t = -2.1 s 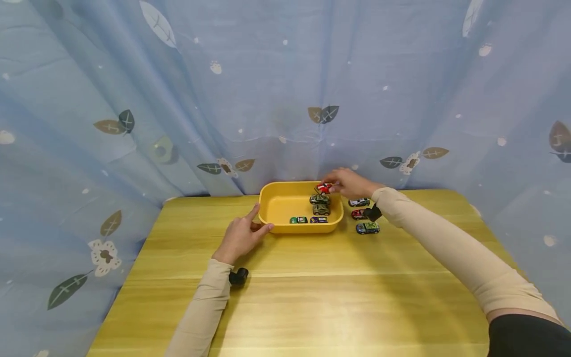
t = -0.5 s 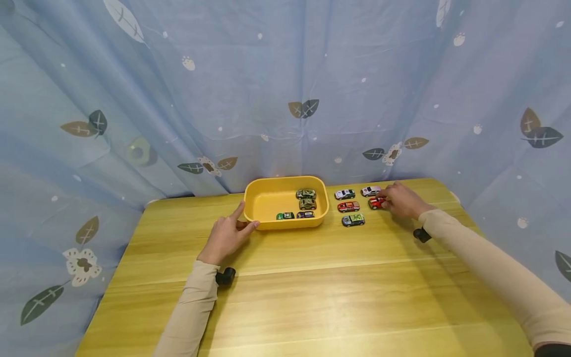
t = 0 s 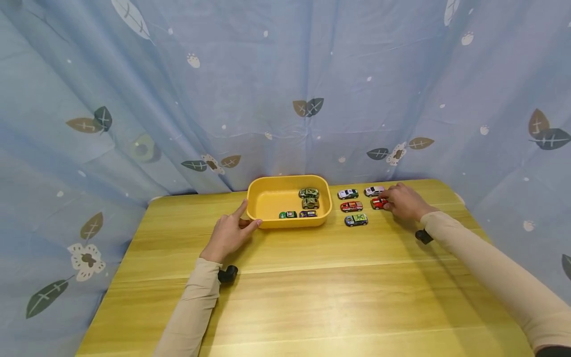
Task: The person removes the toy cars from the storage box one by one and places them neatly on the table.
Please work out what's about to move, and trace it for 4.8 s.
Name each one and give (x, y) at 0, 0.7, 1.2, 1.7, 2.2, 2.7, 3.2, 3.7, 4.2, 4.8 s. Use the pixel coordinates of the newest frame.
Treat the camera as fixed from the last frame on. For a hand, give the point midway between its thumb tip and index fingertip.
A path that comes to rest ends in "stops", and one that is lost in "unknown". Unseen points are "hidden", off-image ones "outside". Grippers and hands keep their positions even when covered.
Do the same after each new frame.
green and white toy car: (288, 214) (288, 214) (288, 214) (288, 214) (288, 214) (286, 216) (286, 216) (287, 216) (285, 207) (314, 193)
right hand: (379, 202) (374, 189) (306, 191) (285, 205) (284, 213) (286, 217) (289, 218) (288, 218) (286, 209) (315, 194)

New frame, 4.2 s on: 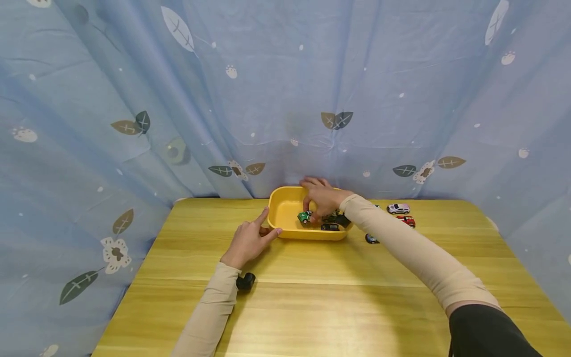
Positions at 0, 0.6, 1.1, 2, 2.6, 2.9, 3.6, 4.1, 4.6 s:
green and white toy car: (306, 217) (338, 205) (380, 207) (410, 234) stops
right hand: (307, 219) (338, 206) (379, 210) (410, 235) (408, 238) (401, 226) (330, 195) (324, 201) (325, 205)

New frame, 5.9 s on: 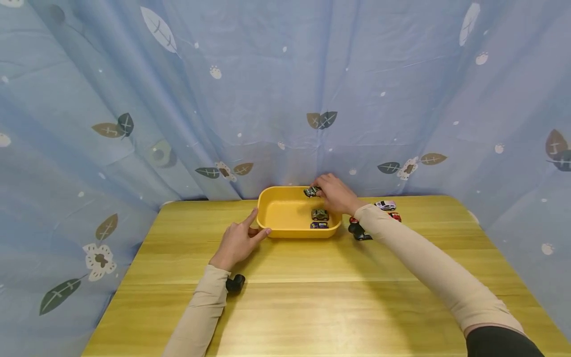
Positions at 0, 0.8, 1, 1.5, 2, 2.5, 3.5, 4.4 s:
dark green camouflage toy car: (312, 191) (363, 185) (373, 187) (405, 200) (412, 203) stops
right hand: (312, 190) (362, 184) (373, 187) (403, 198) (412, 201) (411, 202) (353, 185) (318, 214)

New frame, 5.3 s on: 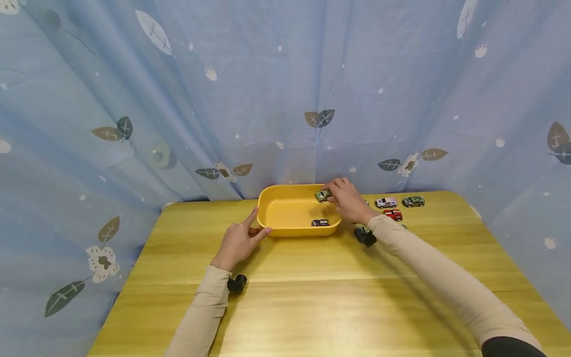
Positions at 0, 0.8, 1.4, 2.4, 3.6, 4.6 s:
olive camouflage toy car: (324, 195) (396, 189) (421, 206) (421, 214) stops
right hand: (323, 194) (395, 189) (420, 205) (420, 213) (356, 193) (320, 223)

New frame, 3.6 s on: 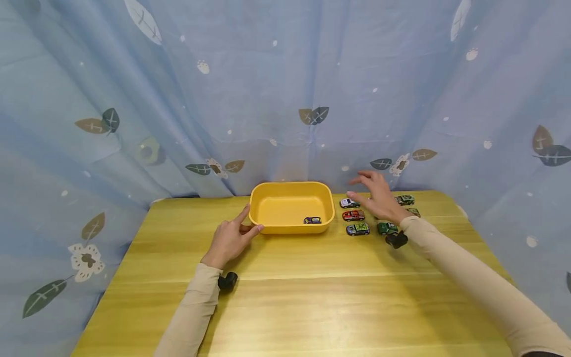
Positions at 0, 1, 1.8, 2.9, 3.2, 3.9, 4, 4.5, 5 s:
blue toy car: (312, 220) (313, 220) (311, 216) (352, 173) (382, 184) (413, 215) (415, 219) (414, 225) (414, 228)
right hand: (348, 191) (313, 221) (309, 216) (348, 174) (378, 184) (410, 217) (411, 220) (411, 226) (412, 230)

